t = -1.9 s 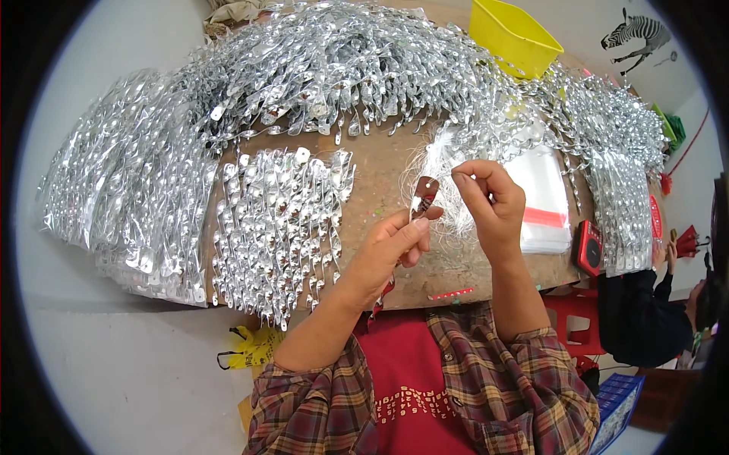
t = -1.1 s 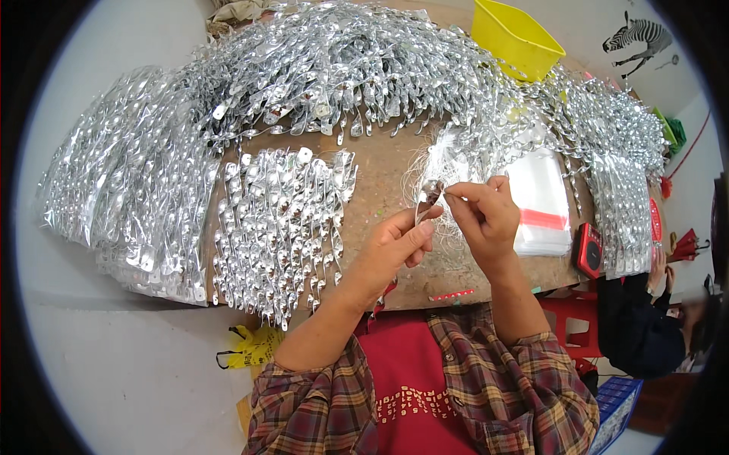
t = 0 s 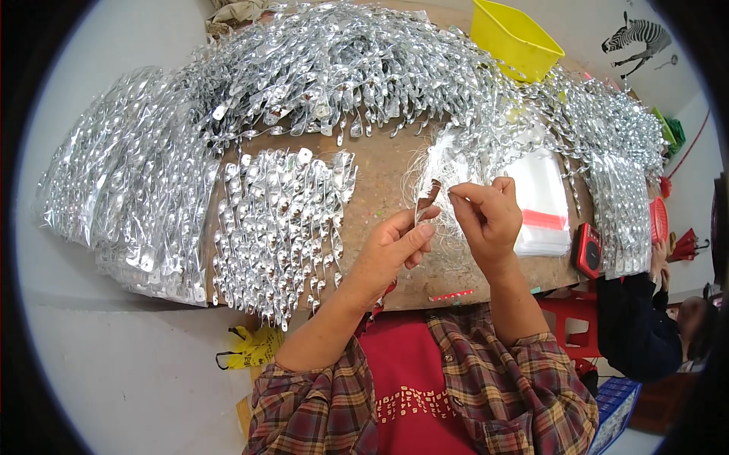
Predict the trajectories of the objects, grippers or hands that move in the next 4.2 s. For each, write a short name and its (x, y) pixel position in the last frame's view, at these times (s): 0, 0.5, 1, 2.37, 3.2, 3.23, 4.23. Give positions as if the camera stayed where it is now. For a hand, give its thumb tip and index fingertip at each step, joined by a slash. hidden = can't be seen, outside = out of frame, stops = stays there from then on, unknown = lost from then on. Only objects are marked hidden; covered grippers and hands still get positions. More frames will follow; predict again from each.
twisted silver metal strip: (401, 255) (402, 256) (401, 256) (402, 257) (410, 268) (408, 270) (418, 269)
thin white string: (445, 191) (451, 188) (451, 186) (447, 190) (454, 207) (454, 207) (461, 205)
left hand: (428, 227)/(437, 216) (428, 228)/(437, 217) (429, 230)/(437, 219) (430, 231)/(437, 218) (440, 237)/(443, 215) (437, 233)/(442, 212) (453, 221)/(455, 210)
right hand: (456, 196)/(456, 193) (461, 194)/(461, 189) (460, 190)/(461, 186) (456, 196)/(457, 192) (459, 204)/(454, 199) (461, 206)/(455, 202) (471, 193)/(463, 193)

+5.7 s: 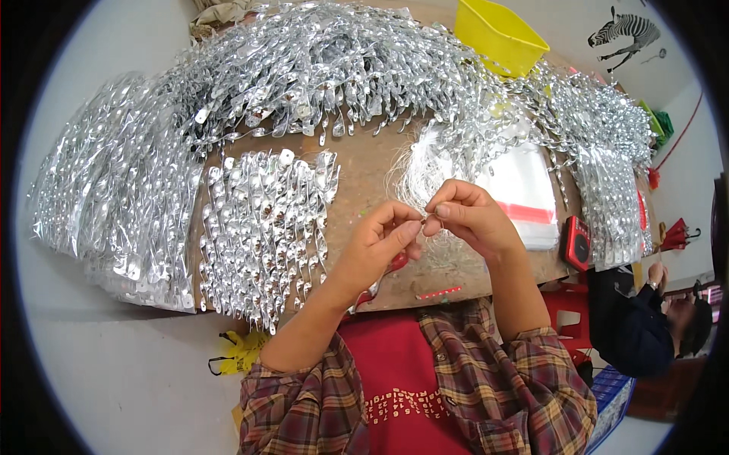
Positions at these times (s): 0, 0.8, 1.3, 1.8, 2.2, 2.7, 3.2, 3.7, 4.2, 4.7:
thin white string: (425, 217) (416, 214) (415, 210) (405, 212) (411, 217) (417, 224) (415, 222) stops
left hand: (415, 228)/(421, 221) (410, 225)/(413, 219) (400, 216)/(406, 210) (402, 222)/(403, 219) (401, 217)/(408, 218) (404, 226)/(406, 222) (405, 222)/(407, 222) (403, 221)/(408, 217) (396, 223)/(399, 218) (403, 227)/(408, 220)
right hand: (441, 208)/(434, 207) (425, 217)/(424, 211) (424, 214)/(420, 210) (420, 215)/(418, 207) (422, 216)/(421, 212) (422, 224)/(419, 214) (422, 225)/(423, 219) (436, 212)/(436, 209) (429, 216)/(427, 202) (423, 216)/(421, 209)

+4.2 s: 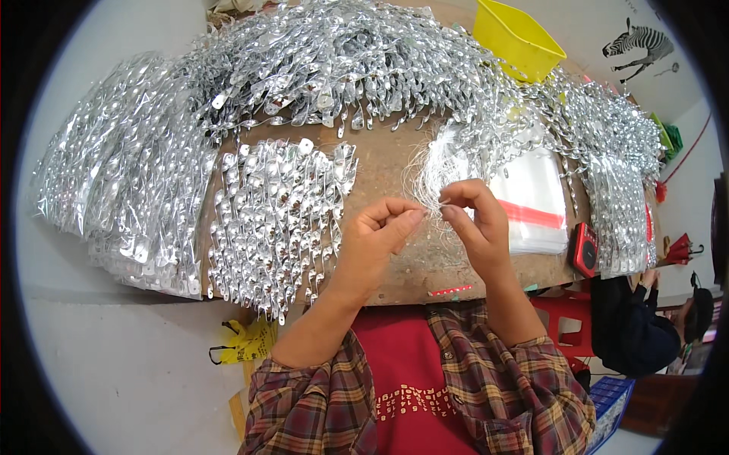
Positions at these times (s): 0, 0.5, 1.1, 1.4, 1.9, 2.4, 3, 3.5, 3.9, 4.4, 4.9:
twisted silver metal strip: hidden hidden (438, 259) (322, 191) hidden hidden hidden hidden hidden hidden hidden
twisted silver metal strip: hidden hidden hidden hidden hidden (323, 99) (246, 216) (365, 247) (379, 237) (417, 235) (424, 234)
thin white string: (433, 209) (436, 212) (500, 178) hidden hidden hidden hidden hidden hidden hidden hidden
thin white string: hidden hidden hidden hidden hidden hidden hidden hidden (454, 161) (454, 189) (452, 194)
left hand: (417, 217)/(419, 213) (423, 222)/(428, 215) (444, 266)/(455, 236) (342, 180)/(334, 155) (327, 172)/(312, 149) (329, 99)/(322, 84) (117, 158)/(143, 149) (346, 192)/(361, 180) (362, 180)/(379, 160) (427, 216)/(434, 189) (431, 225)/(437, 196)
right hand: (449, 212)/(447, 198) (443, 212)/(442, 205) (519, 140)/(515, 137) (481, 161)/(477, 152) (440, 185)/(436, 179) (449, 187)/(444, 182) (424, 146)/(425, 145) (423, 140)/(422, 141) (467, 155)/(464, 154) (466, 206)/(467, 180) (463, 201)/(460, 176)

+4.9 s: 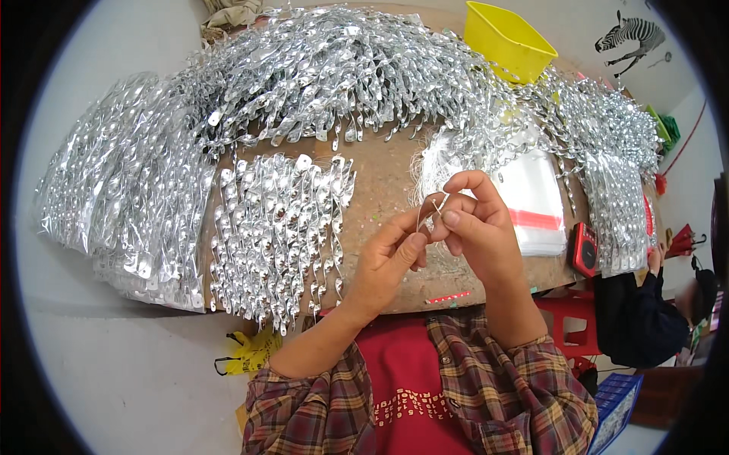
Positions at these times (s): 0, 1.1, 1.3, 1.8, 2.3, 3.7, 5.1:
twisted silver metal strip: (415, 245) (416, 247) (415, 248) (411, 264) (410, 264) (403, 248) hidden
thin white string: (441, 205) (441, 207) (442, 211) (438, 212) (436, 199) (467, 191) (439, 210)
left hand: (421, 236)/(427, 206) (426, 248)/(430, 216) (429, 252)/(430, 217) (428, 218)/(433, 214) (430, 202)/(432, 203) (429, 255)/(434, 214) (430, 219)/(432, 210)
right hand: (451, 211)/(448, 186) (452, 212)/(447, 189) (453, 213)/(448, 196) (450, 218)/(447, 206) (446, 211)/(436, 208) (506, 157)/(502, 156) (453, 213)/(450, 207)

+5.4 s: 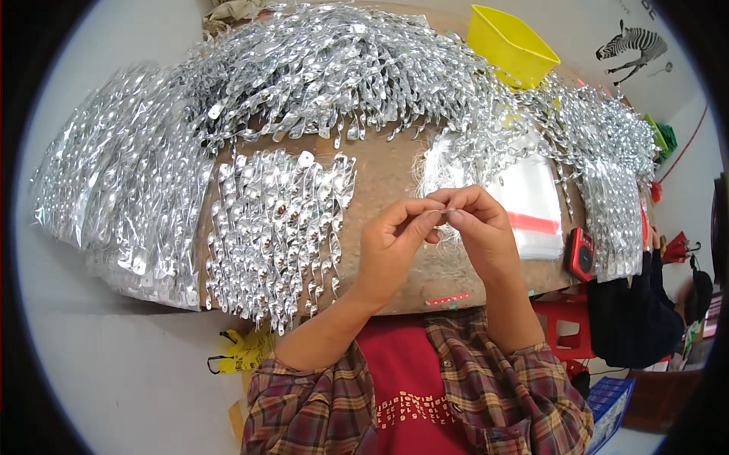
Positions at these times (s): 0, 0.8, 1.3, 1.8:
left hand: (433, 218)/(439, 210) (433, 226)/(433, 220) (429, 219)/(432, 219) (435, 221)/(439, 224)

